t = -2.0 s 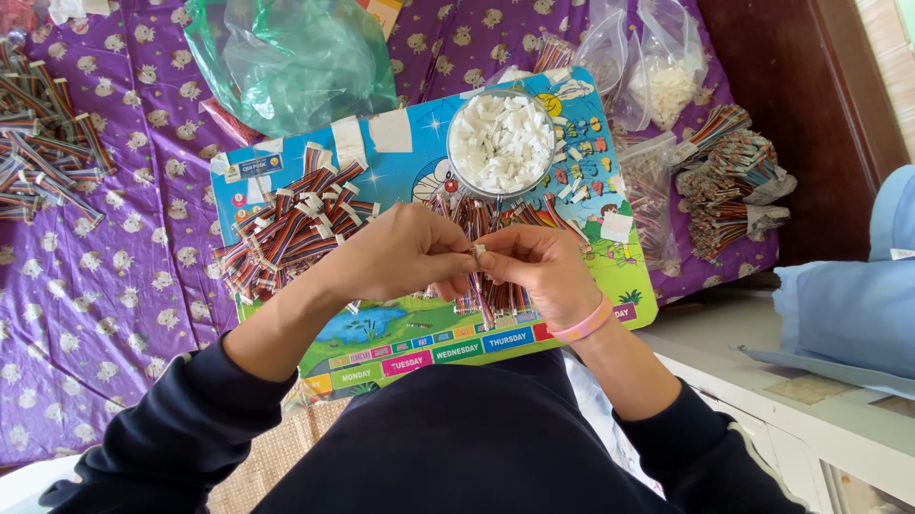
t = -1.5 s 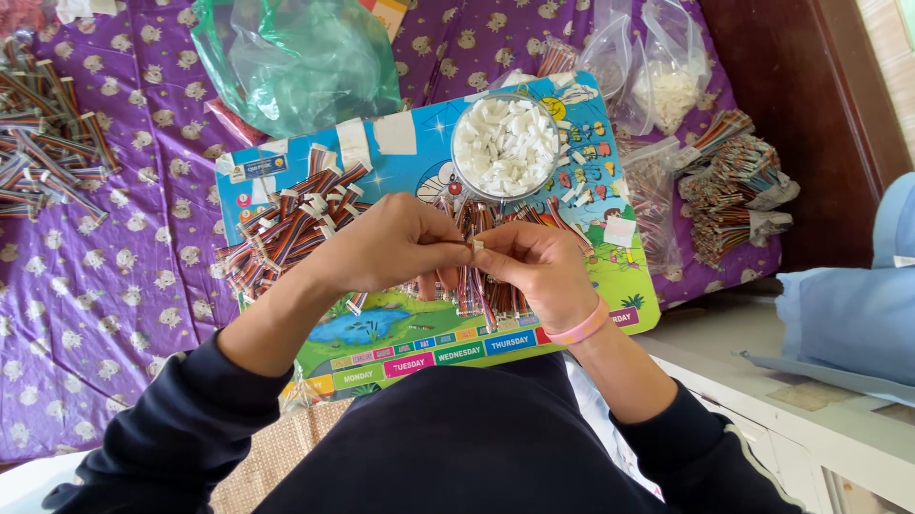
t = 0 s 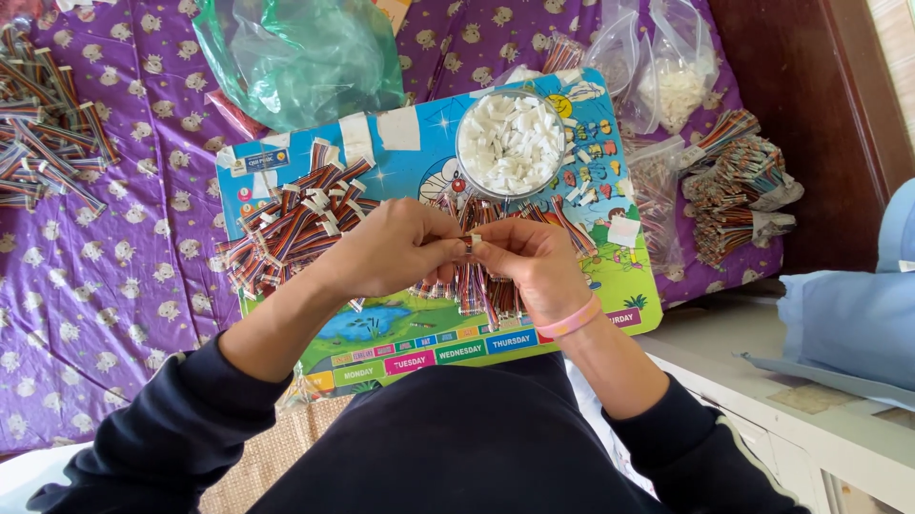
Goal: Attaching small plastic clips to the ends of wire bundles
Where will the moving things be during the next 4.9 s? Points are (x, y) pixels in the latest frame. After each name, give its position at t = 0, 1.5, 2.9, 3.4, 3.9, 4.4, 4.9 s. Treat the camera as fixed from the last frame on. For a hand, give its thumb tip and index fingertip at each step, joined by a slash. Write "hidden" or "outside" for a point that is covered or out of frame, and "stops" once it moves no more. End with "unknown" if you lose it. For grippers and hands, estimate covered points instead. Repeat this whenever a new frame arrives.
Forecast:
multicolored wire bundle: hidden (467, 272) (541, 234) (526, 245) (521, 259) (504, 260) (497, 261)
handful of white plastic clips: hidden (534, 124) hidden (571, 230) (551, 235) stops
left hand: (456, 243)/(468, 264) (456, 289)/(460, 296) (587, 234)/(574, 266) (541, 215)/(545, 221) (539, 243)/(548, 251) (514, 232)/(522, 238) (506, 234)/(514, 242)
right hand: (475, 248)/(471, 237) (532, 103)/(520, 109) (536, 209)/(528, 212) (535, 172)/(518, 203) (529, 218)/(511, 208) (525, 231)/(508, 213) (529, 212)/(506, 209)

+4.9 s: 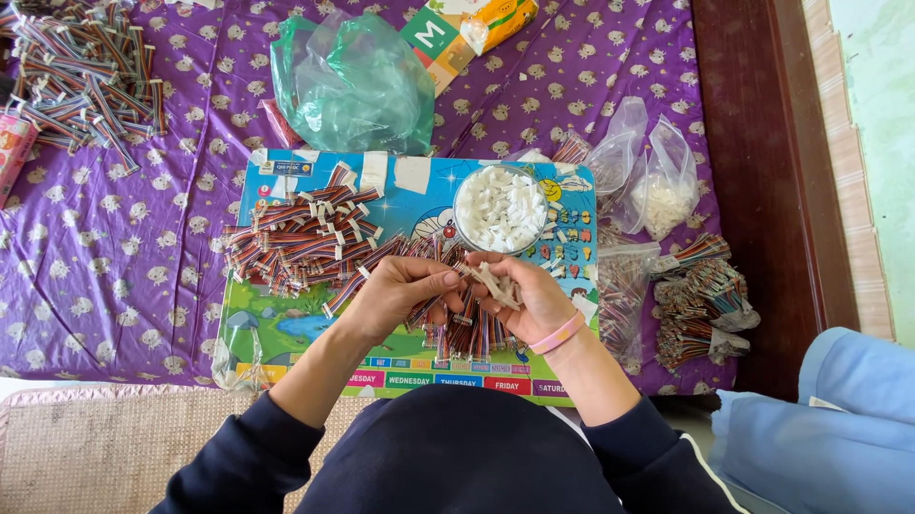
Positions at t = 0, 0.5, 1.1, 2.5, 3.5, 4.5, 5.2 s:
multicolored wire bundle: (445, 297) (451, 303) (450, 304) (424, 301) (430, 294) (440, 283) (344, 218)
handful of white plastic clips: (499, 287) (498, 294) (495, 301) (524, 307) (514, 279) (509, 281) (540, 267)
left hand: (457, 276)/(463, 285) (471, 284)/(475, 294) (481, 292)/(485, 300) (470, 297)/(471, 299) (471, 287)/(474, 290) (455, 274)/(466, 283) (378, 230)/(368, 209)
right hand: (488, 266)/(470, 259) (483, 266)/(474, 258) (473, 266)/(455, 261) (491, 283)/(480, 278) (478, 282)/(477, 273) (470, 280)/(470, 271) (524, 227)/(514, 237)

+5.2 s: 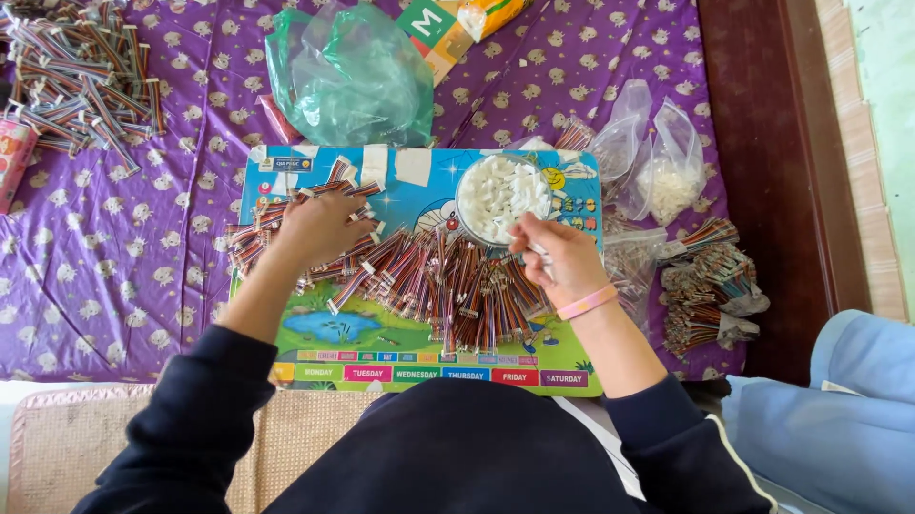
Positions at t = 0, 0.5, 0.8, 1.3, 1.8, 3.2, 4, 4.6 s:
multicolored wire bundle: hidden hidden (466, 276) (462, 265) (460, 290) (451, 294) (432, 301) (422, 304)
handful of white plastic clips: (540, 257) (535, 285) hidden hidden hidden (499, 256) (507, 302) (517, 304)
small white plastic clip: hidden hidden hidden hidden hidden (490, 241) (474, 276) (475, 284)
left hand: (375, 225)/(364, 204) (459, 304)/(457, 300) (460, 285)/(449, 303) (474, 268)/(485, 277) (479, 275)/(486, 286) (472, 264)/(481, 267) (466, 286)/(473, 289) (459, 303)/(464, 306)
right hand: (522, 218)/(512, 228) (514, 256)/(504, 268) (465, 292)/(454, 295) (462, 305)/(462, 298) (471, 256)/(472, 270) (492, 222)/(481, 228) (477, 282)/(469, 274) (489, 286)/(476, 270)

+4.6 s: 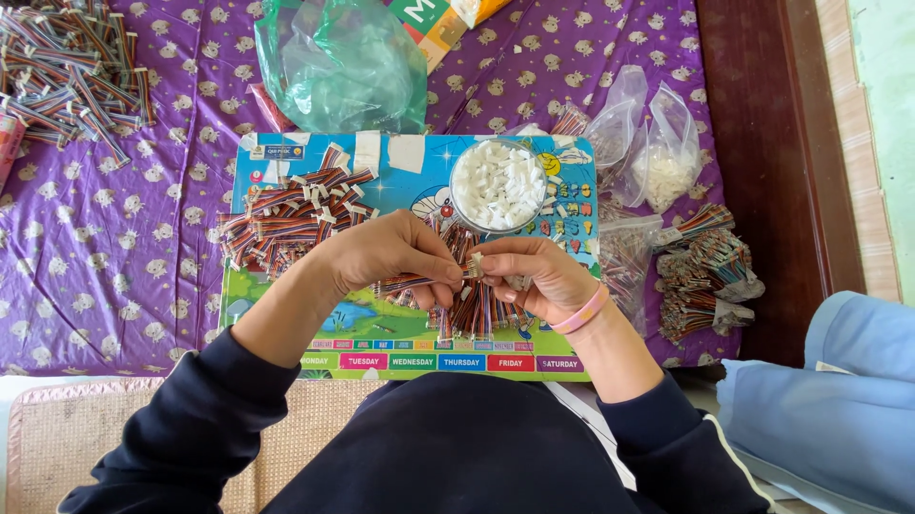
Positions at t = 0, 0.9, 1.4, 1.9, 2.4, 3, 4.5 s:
multicolored wire bundle: (422, 281) (423, 282) (422, 284) (425, 287) (428, 275) (439, 266) (430, 268)
left hand: (459, 279)/(463, 283) (460, 280)/(463, 280) (462, 282)/(466, 283) (462, 282)/(465, 292) (457, 249)/(459, 266) (462, 243)/(457, 265) (454, 276)/(460, 292)
right hand: (489, 265)/(475, 249) (485, 269)/(476, 255) (485, 272)/(474, 262) (471, 274)/(472, 264) (475, 262)/(472, 254) (480, 262)/(474, 257) (466, 273)/(462, 266)

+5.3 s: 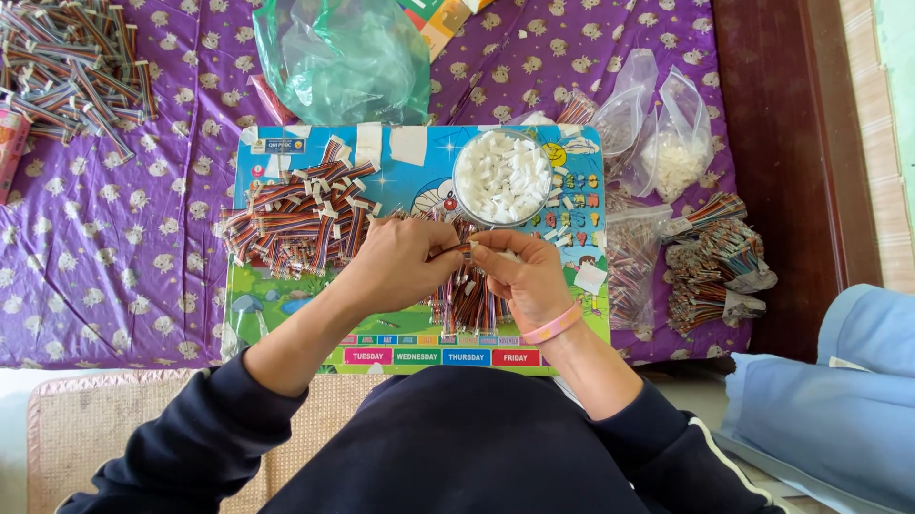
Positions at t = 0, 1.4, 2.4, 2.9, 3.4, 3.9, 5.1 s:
multicolored wire bundle: hidden (489, 275) (474, 271) (484, 285) (470, 281) (443, 303) (422, 299)
multicolored wire bundle: hidden (567, 194) (595, 156) stops
handful of white plastic clips: (510, 257) hidden hidden hidden hidden (517, 292) (527, 295)
left hand: (457, 256)/(445, 270) (483, 263)/(487, 271) (466, 230)/(484, 228) (491, 271)/(496, 276) (477, 259)/(486, 261) (475, 285)/(484, 289) (459, 292)/(467, 294)
right hand: (473, 251)/(474, 243) (488, 288)/(490, 303) (481, 296)/(477, 304) (490, 243)/(486, 250) (487, 239)/(478, 237) (486, 268)/(478, 250) (492, 277)/(480, 263)

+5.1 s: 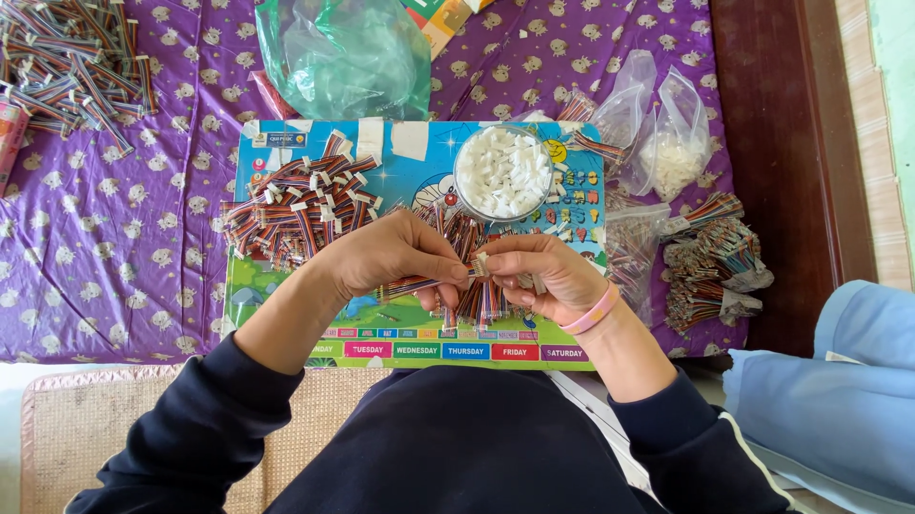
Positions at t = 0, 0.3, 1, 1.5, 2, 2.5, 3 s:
multicolored wire bundle: (426, 284) (425, 284) (424, 285) (439, 273) (447, 259) (448, 242) (448, 236)
small white plastic clip: (480, 260) (481, 261) (476, 259) (480, 250) (479, 250) (486, 237) (487, 232)
left hand: (463, 277)/(470, 280) (464, 278)/(469, 282) (467, 280)/(468, 284) (475, 263)/(483, 286) (461, 250)/(462, 277) (462, 225)/(461, 241) (465, 237)/(461, 245)
right hand: (495, 265)/(482, 252) (495, 267)/(485, 252) (485, 265)/(478, 257) (486, 258)/(483, 249) (481, 257)/(482, 249) (482, 240)/(483, 235) (486, 235)/(484, 229)

